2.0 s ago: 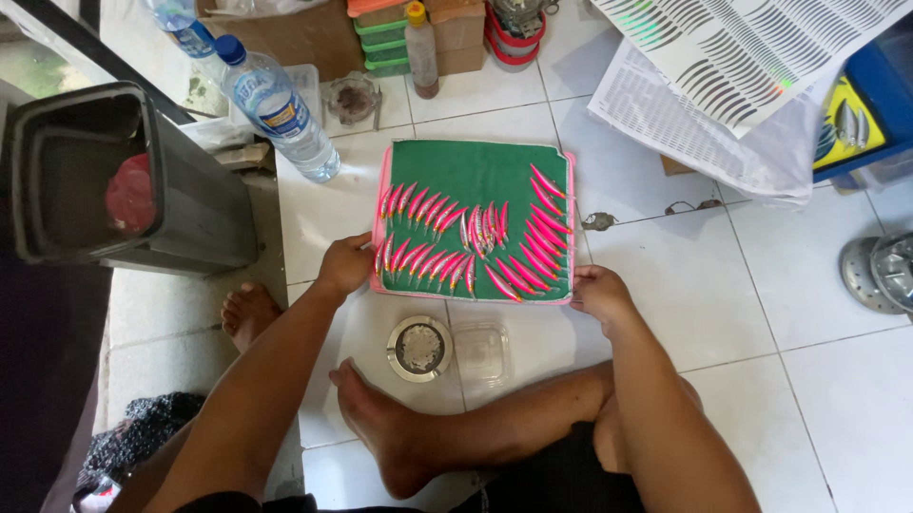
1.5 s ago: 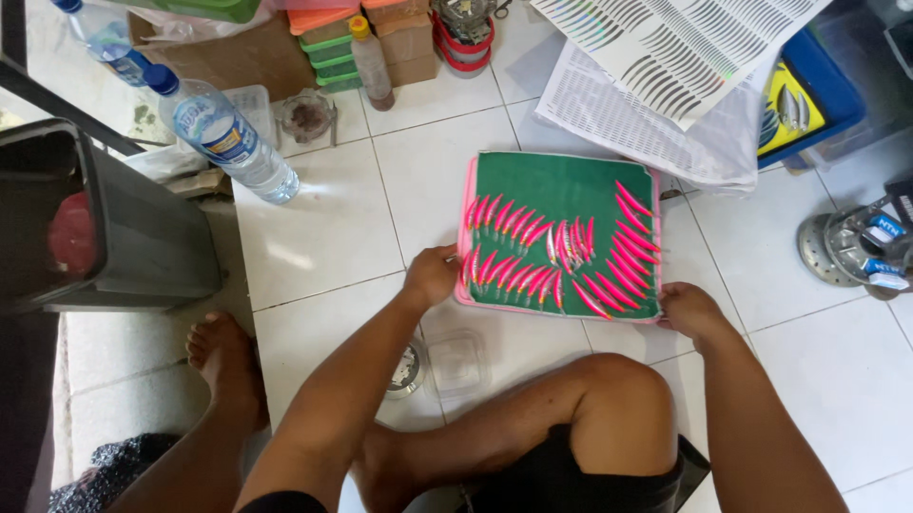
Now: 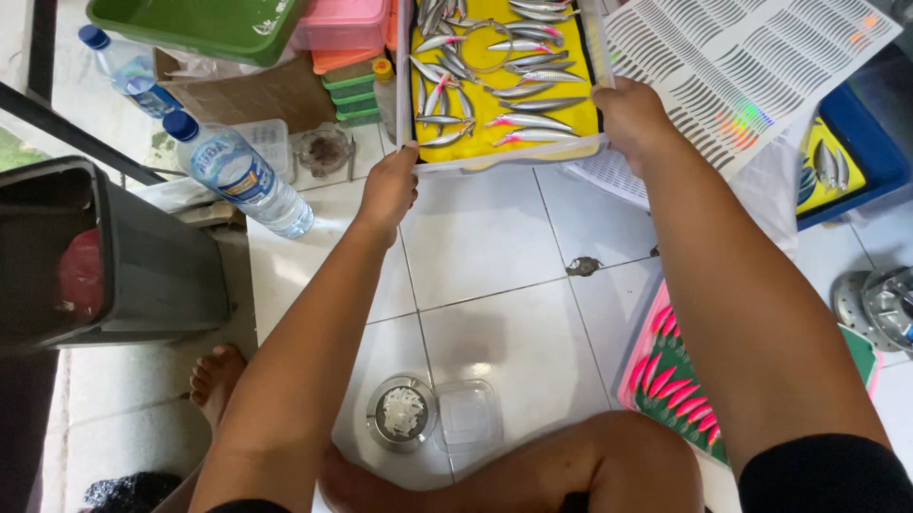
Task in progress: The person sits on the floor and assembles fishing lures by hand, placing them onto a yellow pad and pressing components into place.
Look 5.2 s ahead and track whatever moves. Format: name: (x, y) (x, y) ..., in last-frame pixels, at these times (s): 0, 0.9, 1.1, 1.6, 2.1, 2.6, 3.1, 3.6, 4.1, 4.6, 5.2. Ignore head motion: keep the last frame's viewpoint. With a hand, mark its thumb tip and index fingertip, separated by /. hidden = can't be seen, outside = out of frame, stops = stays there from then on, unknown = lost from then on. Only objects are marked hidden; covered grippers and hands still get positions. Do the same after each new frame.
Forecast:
clear tray with yellow pad and silver lures: (502, 64) (446, 207) (428, 255) (449, 293) (475, 272) (448, 277) (431, 289) stops
thin tape roll ring: (485, 47) (485, 47) (485, 47) (485, 47) (485, 47) (485, 47) (485, 47) (485, 47) (485, 47) (485, 47) (454, 283)
small white wad: hidden hidden hidden hidden hidden hidden hidden hidden (465, 347) (555, 305) (538, 303)
left hand: (414, 143)/(406, 171) (325, 300)/(334, 293) (302, 326)/(313, 314) (336, 312)/(339, 301) (384, 269)/(345, 271) (369, 326)/(341, 291) (342, 331)/(326, 287) (348, 322)/(351, 284) (476, 354)/(452, 338) (425, 327)/(425, 320) (473, 296)/(452, 306)
right hand: (593, 90)/(589, 87) (527, 315)/(544, 265) (485, 370)/(505, 315) (472, 377)/(488, 354) (482, 334)/(486, 343) (512, 307)/(509, 317) (533, 339)/(541, 324) (547, 319)/(559, 302) (465, 357)/(457, 339) (557, 306)/(548, 308) (542, 301)/(529, 296)

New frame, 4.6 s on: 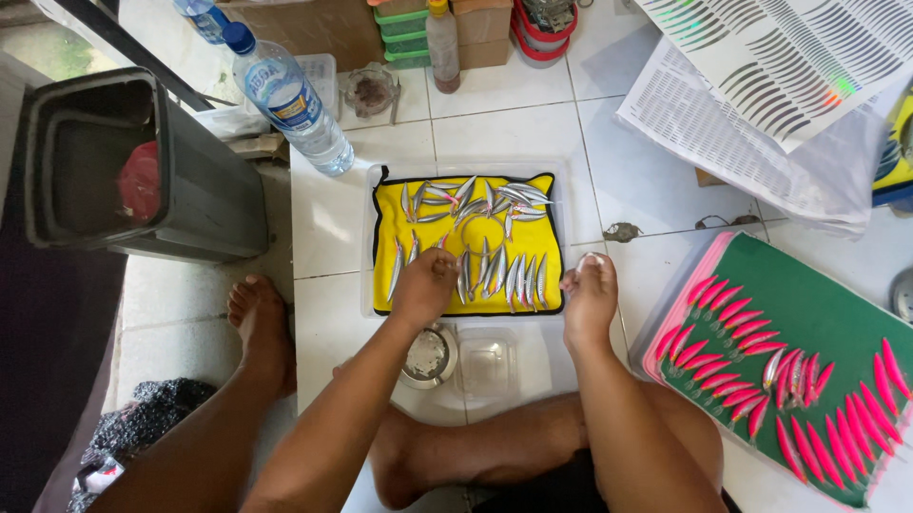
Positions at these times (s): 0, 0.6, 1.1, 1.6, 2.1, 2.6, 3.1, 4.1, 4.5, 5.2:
thin tape roll ring: (481, 234) (488, 230) (486, 231) (489, 229) (524, 268) (639, 243) (608, 255) (613, 269) stops
small white wad: (589, 261) (573, 260) (571, 258) (566, 258) (533, 264) (631, 237) (615, 253) (617, 258) (614, 254) (611, 251)
left hand: (455, 270)/(455, 264) (506, 247)/(483, 256) (482, 248)/(476, 251) (480, 235)/(482, 239) (502, 267)/(507, 271) (467, 276)/(469, 271) (473, 279)/(475, 273) (488, 285)/(501, 280) (492, 291)/(499, 286) (500, 252)/(500, 245)
right hand: (591, 262)/(582, 264) (576, 256)/(563, 250) (576, 256)/(561, 250) (569, 258)/(559, 251) (534, 265)/(539, 256) (635, 239)/(640, 232) (616, 258)/(621, 255) (613, 258)/(613, 250) (610, 255)/(608, 248) (601, 249)/(595, 240)

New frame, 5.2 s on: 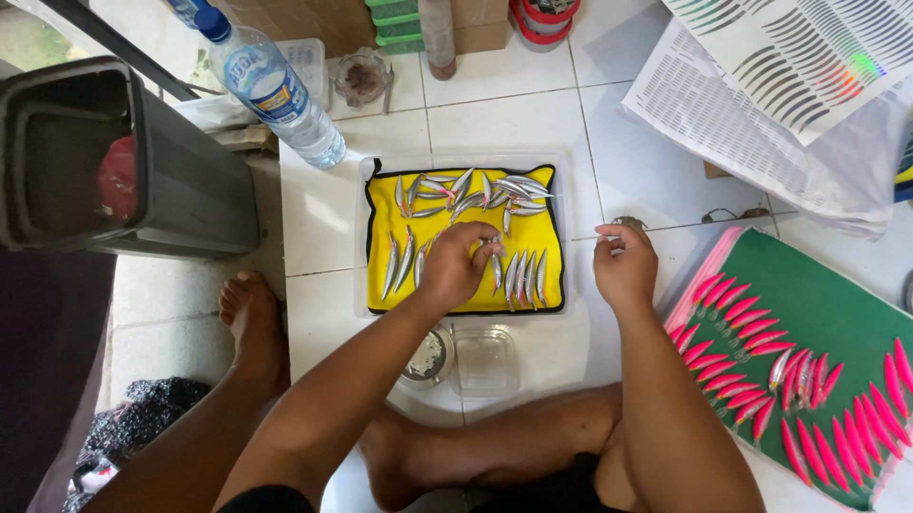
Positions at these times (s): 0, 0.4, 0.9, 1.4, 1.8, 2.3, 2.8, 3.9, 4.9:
small white wad: (613, 245) (461, 465) stops
silver fishing lure with taped lip: (492, 245) (507, 257) (529, 253) (540, 226) (540, 220) (531, 226) (534, 252) (493, 331) (422, 362)
gray craft knife: (388, 88) (388, 88) (388, 88) (388, 88) (391, 97) (398, 100) (404, 242) (387, 283) (394, 425)
left hand: (498, 248)/(498, 241) (510, 252)/(500, 244) (489, 231)/(488, 232) (398, 116)/(385, 97) (380, 126)/(378, 126) (409, 126)/(409, 120) (404, 266)/(421, 253) (406, 289)/(437, 248) (417, 398)/(428, 426)
right hand: (603, 244)/(597, 235) (512, 289)/(517, 269) (521, 277)/(519, 269) (536, 250)/(532, 248) (535, 245)/(533, 239) (526, 252)/(526, 244) (520, 279)/(530, 270) (486, 375)/(487, 357) (432, 378)/(430, 359)

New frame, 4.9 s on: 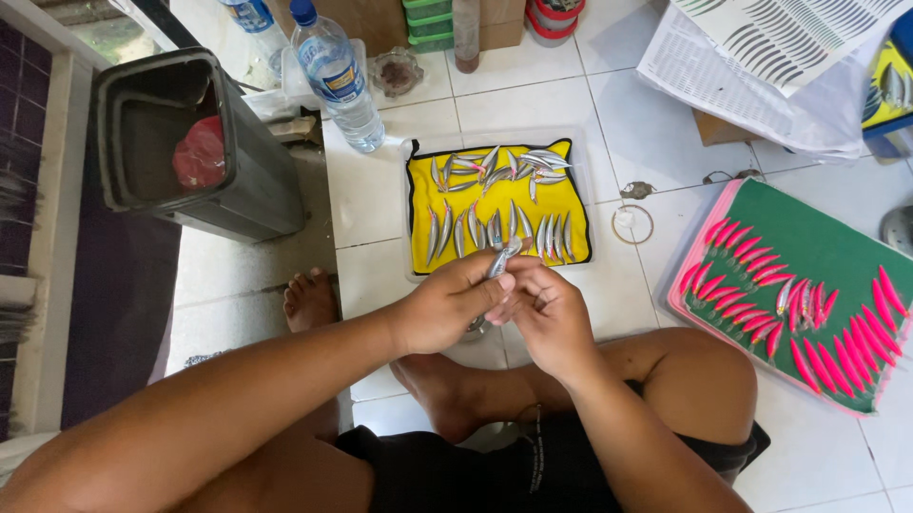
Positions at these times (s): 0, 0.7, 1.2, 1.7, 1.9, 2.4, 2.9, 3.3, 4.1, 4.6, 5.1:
silver fishing lure with taped lip: (501, 262) (471, 237) (468, 221) (466, 239) (467, 243) (475, 218) (495, 254) (501, 257) (502, 267) (494, 267) (482, 236)
gray craft knife: (485, 311) (549, 249) (505, 278) (496, 292) (496, 295) (565, 281) (564, 267) (559, 259) (573, 260) (553, 247) (531, 234)
left hand: (511, 274)/(520, 298) (481, 250)/(499, 250) (501, 241)/(516, 222) (508, 268)/(510, 272) (518, 280)/(515, 290) (474, 232)/(504, 227) (508, 263)/(528, 248) (506, 270)/(529, 255) (519, 278)/(535, 254) (510, 277)/(521, 258) (491, 238)/(507, 232)
right hand: (502, 288)/(498, 273) (551, 265)/(546, 257) (520, 289)/(496, 288) (503, 302)/(486, 317) (504, 308)/(489, 318) (581, 272)/(550, 300) (533, 246)/(529, 230) (527, 232)/(522, 242) (532, 247)/(538, 248) (528, 255)/(529, 257) (547, 235)/(512, 221)

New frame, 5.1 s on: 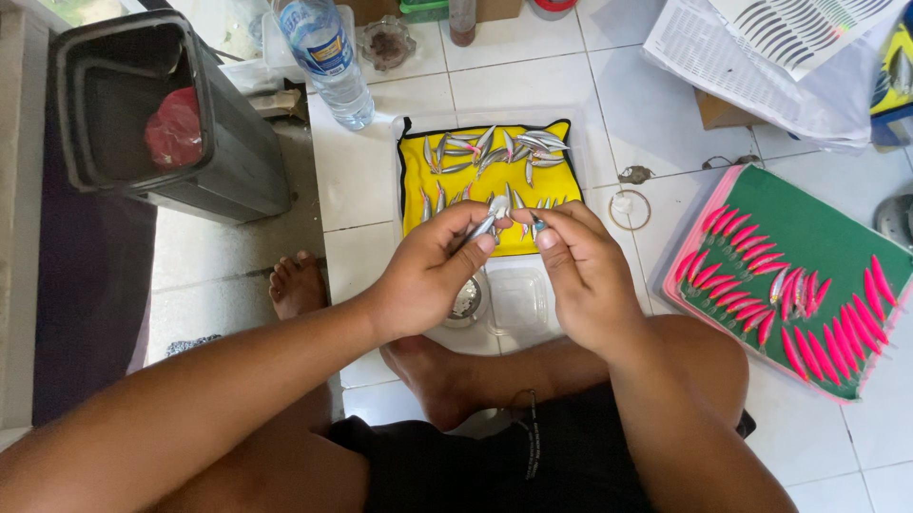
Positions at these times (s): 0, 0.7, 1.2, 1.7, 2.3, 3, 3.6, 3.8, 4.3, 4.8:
silver fishing lure with taped lip: (482, 227) (483, 229) (491, 237) (490, 251) (485, 265) (488, 271) (495, 267) (494, 264) (491, 268) (490, 260)
gray craft knife: (539, 229) (522, 238) (519, 235) (542, 219) (527, 276) (545, 264) (565, 266) (567, 258) (543, 278) (547, 272)
left hand: (492, 229)/(509, 223) (496, 226)/(512, 230) (501, 238)/(511, 248) (481, 251)/(487, 276) (481, 267)/(489, 277) (490, 275)/(496, 282) (498, 272)/(506, 270) (498, 267)/(510, 265) (490, 269)/(499, 276) (488, 262)/(502, 266)
right hand: (552, 227)/(515, 211) (532, 238)/(510, 226) (531, 231)/(512, 230) (555, 216)/(543, 218) (523, 257)/(506, 274) (508, 270)/(505, 274) (521, 267)/(515, 271) (522, 266)/(516, 265) (523, 258)/(512, 277) (529, 266)/(513, 269)

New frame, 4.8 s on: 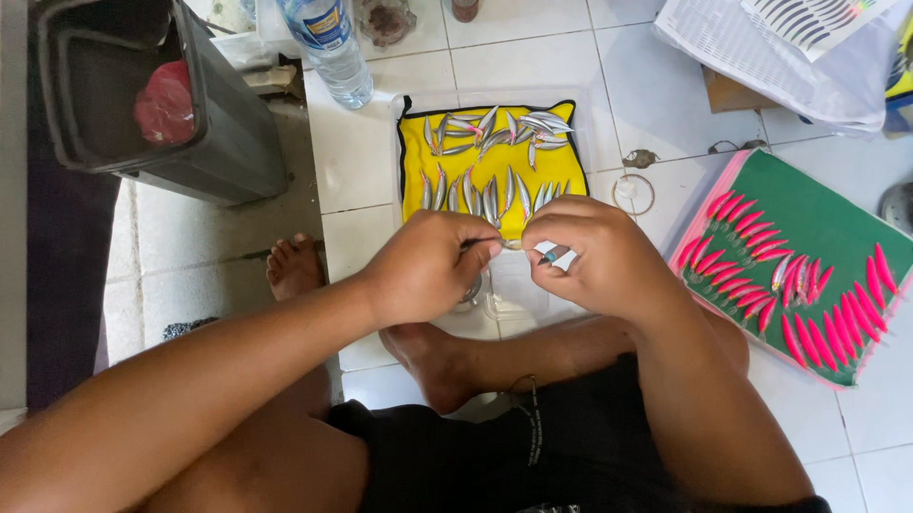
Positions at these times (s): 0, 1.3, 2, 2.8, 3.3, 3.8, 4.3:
silver fishing lure with taped lip: (494, 242) (484, 220) (482, 231) (491, 244) (501, 247) (502, 246) (486, 252)
gray craft knife: (552, 255) (549, 229) (542, 238) (563, 214) (583, 249) (576, 243) (575, 236)
left hand: (491, 244)/(506, 249) (487, 219)/(502, 215) (489, 232)/(505, 226) (496, 244)/(499, 239) (499, 248)/(518, 244) (506, 246)/(516, 236) (494, 223)/(513, 237)
right hand: (534, 249)/(518, 252) (548, 223)/(538, 229) (532, 205)/(516, 224) (517, 227)/(505, 221) (517, 236)/(518, 241) (527, 243)/(524, 240) (521, 221)/(532, 229)

